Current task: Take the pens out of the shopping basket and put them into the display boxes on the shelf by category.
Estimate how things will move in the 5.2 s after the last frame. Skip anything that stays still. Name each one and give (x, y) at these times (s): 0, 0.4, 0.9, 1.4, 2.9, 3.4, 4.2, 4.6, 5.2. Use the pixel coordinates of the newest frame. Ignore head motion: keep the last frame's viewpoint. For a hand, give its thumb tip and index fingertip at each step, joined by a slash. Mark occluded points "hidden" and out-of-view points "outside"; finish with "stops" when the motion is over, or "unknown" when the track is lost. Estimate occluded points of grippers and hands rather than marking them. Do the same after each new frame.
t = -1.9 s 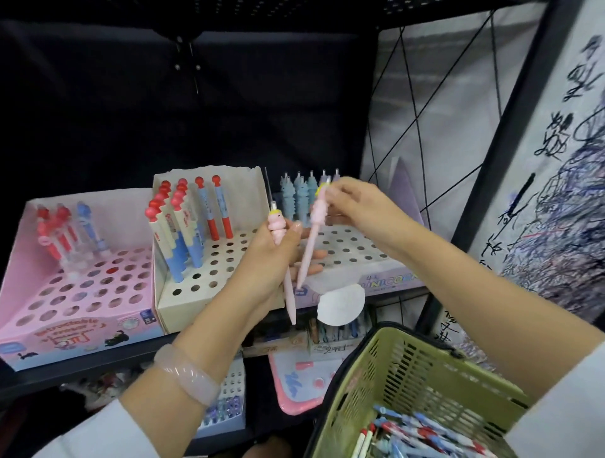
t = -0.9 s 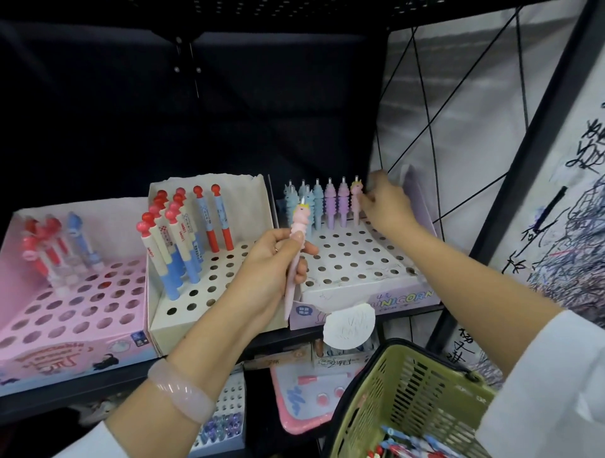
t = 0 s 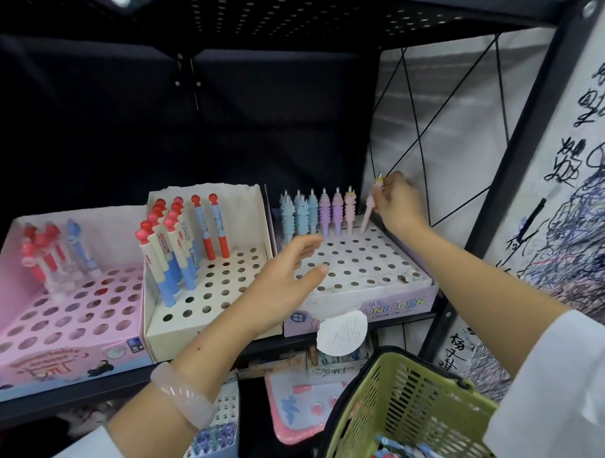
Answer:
blue-topped white and red pen: hidden hidden hidden hidden outside (500, 437) outside (353, 424) (140, 363)
blue unicorn pen: hidden hidden hidden hidden hidden hidden hidden (328, 389) (133, 342)
red-topped white and blue pen: hidden hidden hidden hidden (465, 400) (502, 385) (380, 420) (305, 374) (92, 324)
blue unicorn pen: hidden hidden hidden hidden hidden hidden hidden (314, 427) (105, 376)
blue unicorn pen: hidden hidden hidden hidden hidden outside outside (294, 443) (77, 392)
left hand: (329, 262)/(331, 234) (332, 269)/(334, 236) (359, 294)/(366, 261) outside outside outside (412, 444)/(417, 427) (337, 407)/(336, 390) (128, 355)/(131, 351)
right hand: (375, 182)/(379, 185) (366, 191)/(370, 191) (371, 215)/(362, 201) outside (441, 452)/outside (467, 416)/(460, 411) outside/(367, 428) (343, 369)/(309, 363) (139, 301)/(143, 306)

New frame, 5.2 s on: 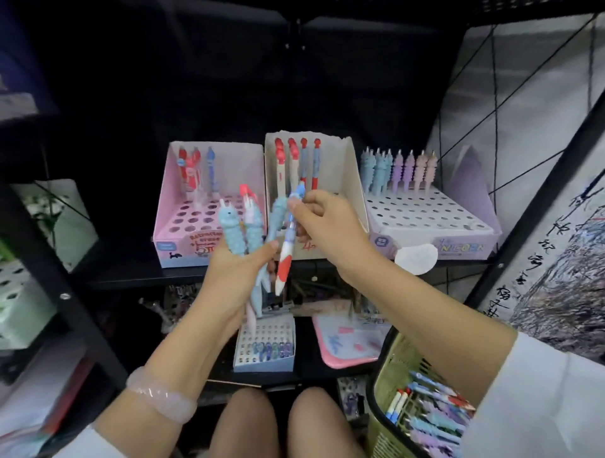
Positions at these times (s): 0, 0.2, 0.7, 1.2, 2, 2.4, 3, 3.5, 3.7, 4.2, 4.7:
blue-topped white and red pen: (288, 240) (249, 184) (226, 166) (225, 171) stops
blue unicorn pen: (274, 231) (219, 211) (156, 197) (172, 197) (380, 150) (405, 165) (390, 176) stops
red-topped white and blue pen: (251, 212) (191, 197) (131, 176) (148, 172) (328, 191) (357, 191) (354, 191) (335, 179) (290, 139) (198, 170) (187, 180)
blue unicorn pen: (257, 250) (202, 235) (146, 222) (162, 223) (316, 214) (345, 214) (341, 214) (310, 215) (256, 213) (146, 216) (152, 220)
pink unicorn pen: (250, 312) (201, 293) (147, 276) (157, 271) (305, 263) (334, 257) (329, 261) (299, 267) (246, 269) (150, 274) (156, 278)
blue unicorn pen: (240, 257) (186, 240) (128, 229) (142, 226) (304, 210) (334, 210) (329, 211) (298, 215) (242, 213) (129, 223) (135, 227)
left hand: (273, 239)/(273, 237) (216, 219)/(219, 230) (161, 210)/(161, 208) (176, 209)/(175, 204) (333, 190)/(335, 197) (362, 189)/(360, 196) (355, 190)/(357, 193) (323, 189)/(328, 188) (270, 186)/(268, 192) (148, 190)/(154, 191) (160, 193)/(161, 196)
right hand: (289, 198)/(286, 205) (259, 145)/(262, 140) (231, 155)/(232, 154) (192, 138)/(206, 151) (391, 126)/(389, 128) (410, 153)/(414, 150) (388, 155)/(384, 157) (342, 136)/(338, 144) (301, 96)/(299, 103) (195, 140)/(205, 144) (178, 171)/(190, 170)

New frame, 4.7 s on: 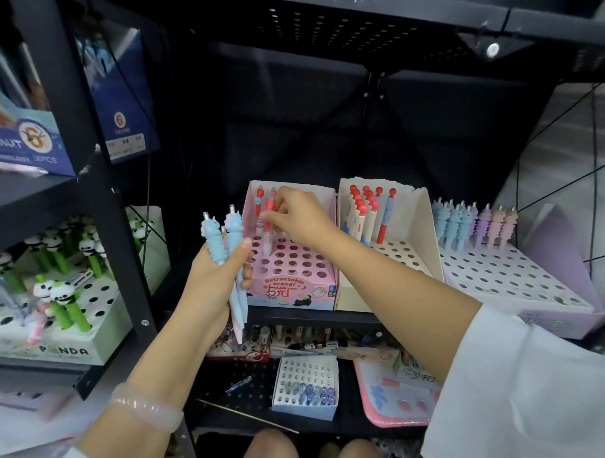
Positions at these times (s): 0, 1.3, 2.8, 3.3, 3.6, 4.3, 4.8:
blue unicorn pen: (238, 263) (460, 212) (444, 232) stops
pink unicorn pen: (236, 323) (385, 291) (501, 224) (533, 220) (516, 230) stops
blue unicorn pen: (223, 269) (384, 273) (438, 272) (454, 248) (458, 247) (457, 215) (475, 221)
left hand: (249, 238)/(248, 240) (412, 247)/(416, 251) (471, 251)/(466, 258) (467, 229)/(472, 223) (474, 229)/(472, 217) (452, 223)/(455, 214) (442, 233)/(447, 219)
right hand: (259, 212)/(273, 213) (481, 178)/(478, 188) (538, 191)/(523, 201) (546, 199)/(551, 201) (526, 214)/(528, 217) (479, 184)/(470, 191) (489, 197)/(493, 198)

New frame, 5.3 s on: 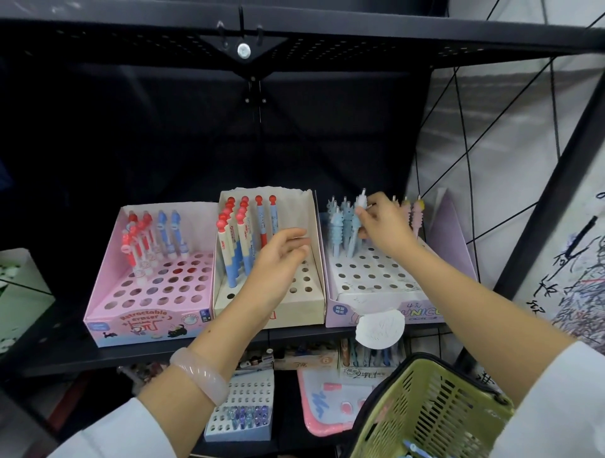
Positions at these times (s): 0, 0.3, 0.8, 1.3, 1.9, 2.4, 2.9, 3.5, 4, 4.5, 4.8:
blue unicorn pen: hidden hidden hidden hidden hidden hidden outside (433, 402) (394, 274) (379, 222) (372, 224)
blue unicorn pen: hidden hidden hidden hidden hidden hidden hidden hidden (370, 307) (309, 277) (306, 276)
purple unicorn pen: hidden hidden hidden hidden hidden hidden (439, 425) (409, 366) (356, 279) (293, 256) (289, 254)
purple unicorn pen: hidden hidden hidden hidden hidden hidden outside (394, 406) (342, 314) (286, 287) (281, 286)
blue unicorn pen: hidden hidden hidden hidden hidden hidden outside outside (347, 372) (298, 332) (295, 331)
left hand: (302, 244)/(309, 226) (303, 246)/(311, 230) (394, 376)/(408, 366) (412, 454)/(421, 449) outside/(429, 455) (405, 456)/(418, 451) outside/(450, 428) (432, 421)/(430, 436) (384, 313)/(386, 326) (317, 272)/(322, 272) (313, 272)/(318, 271)
right hand: (356, 206)/(360, 206) (346, 232)/(351, 232) (413, 347)/(406, 356) outside outside outside (425, 426)/(419, 405) (424, 341)/(420, 327) (401, 235)/(395, 231) (385, 196)/(393, 196) (374, 204)/(384, 202)

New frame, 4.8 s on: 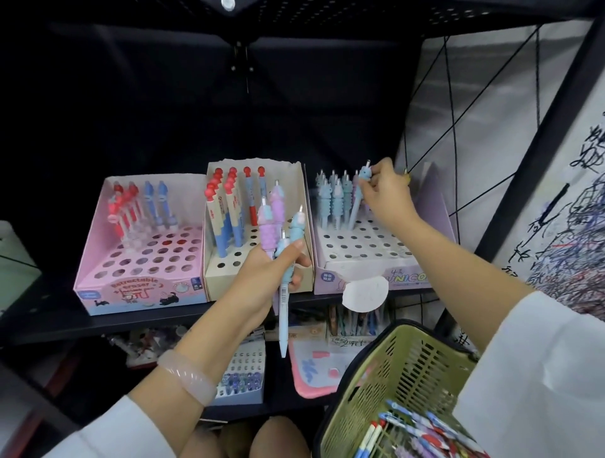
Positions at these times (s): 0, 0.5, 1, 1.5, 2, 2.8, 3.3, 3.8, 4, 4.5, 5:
blue unicorn pen: (359, 195) (355, 200) (351, 205) stops
blue unicorn pen: (294, 243) (287, 242) (338, 187) (335, 203) (326, 211) stops
purple unicorn pen: (278, 222) (269, 222) (269, 226) (263, 224) (272, 229) (376, 190) (361, 198) stops
purple unicorn pen: (270, 253) (262, 254) (263, 258) (257, 258) (259, 262) (293, 244) (288, 245) (318, 196) (380, 174) (377, 189) hidden
blue unicorn pen: (284, 296) (277, 296) (280, 298) (272, 299) (275, 302) (301, 277) (294, 276) (300, 280) (298, 271) (293, 255) (293, 254)
left hand: (301, 239)/(306, 239) (293, 241)/(297, 242) (293, 240)/(295, 251) (288, 245)/(287, 255) (295, 249)/(296, 252) (312, 229)/(314, 237) (306, 232)/(312, 235) (316, 233)/(320, 236) (303, 242)/(316, 228) (301, 225)/(302, 213) (305, 232)/(302, 224)
right hand: (362, 176)/(371, 174) (329, 190)/(327, 191) (358, 156)/(352, 164) (332, 185)/(337, 187) (322, 196)/(332, 198) (382, 179)/(383, 180) (363, 197)/(367, 200) (323, 166)/(316, 170) (386, 147)/(385, 152) (372, 175)/(381, 182) (346, 190)/(341, 191)

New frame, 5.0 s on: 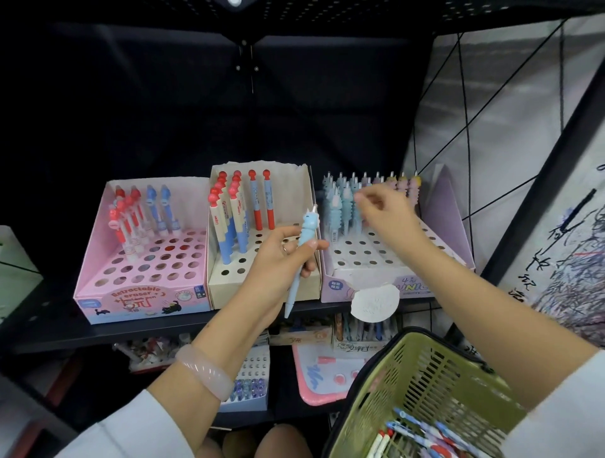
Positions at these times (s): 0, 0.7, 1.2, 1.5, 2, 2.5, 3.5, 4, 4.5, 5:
blue unicorn pen: (301, 262) (362, 207) (349, 214) stops
bunch of assorted pens: hidden hidden hidden outside outside outside outside outside outside (360, 446)
left hand: (313, 239)/(310, 231) (307, 248)/(306, 222) (318, 264)/(319, 236) (408, 365)/(411, 331) (425, 450)/(421, 425) (418, 447)/(419, 434) (437, 399)/(452, 412) (407, 383)/(415, 393) (421, 405)/(432, 401) (366, 366)/(374, 366)
right hand: (356, 194)/(350, 195) (365, 188)/(367, 191) (352, 221)/(354, 214) (409, 304)/(398, 296) outside/(441, 441) outside/(432, 450) outside/(441, 457) (499, 439)/(484, 441) (427, 407)/outside (359, 382)/(374, 405)

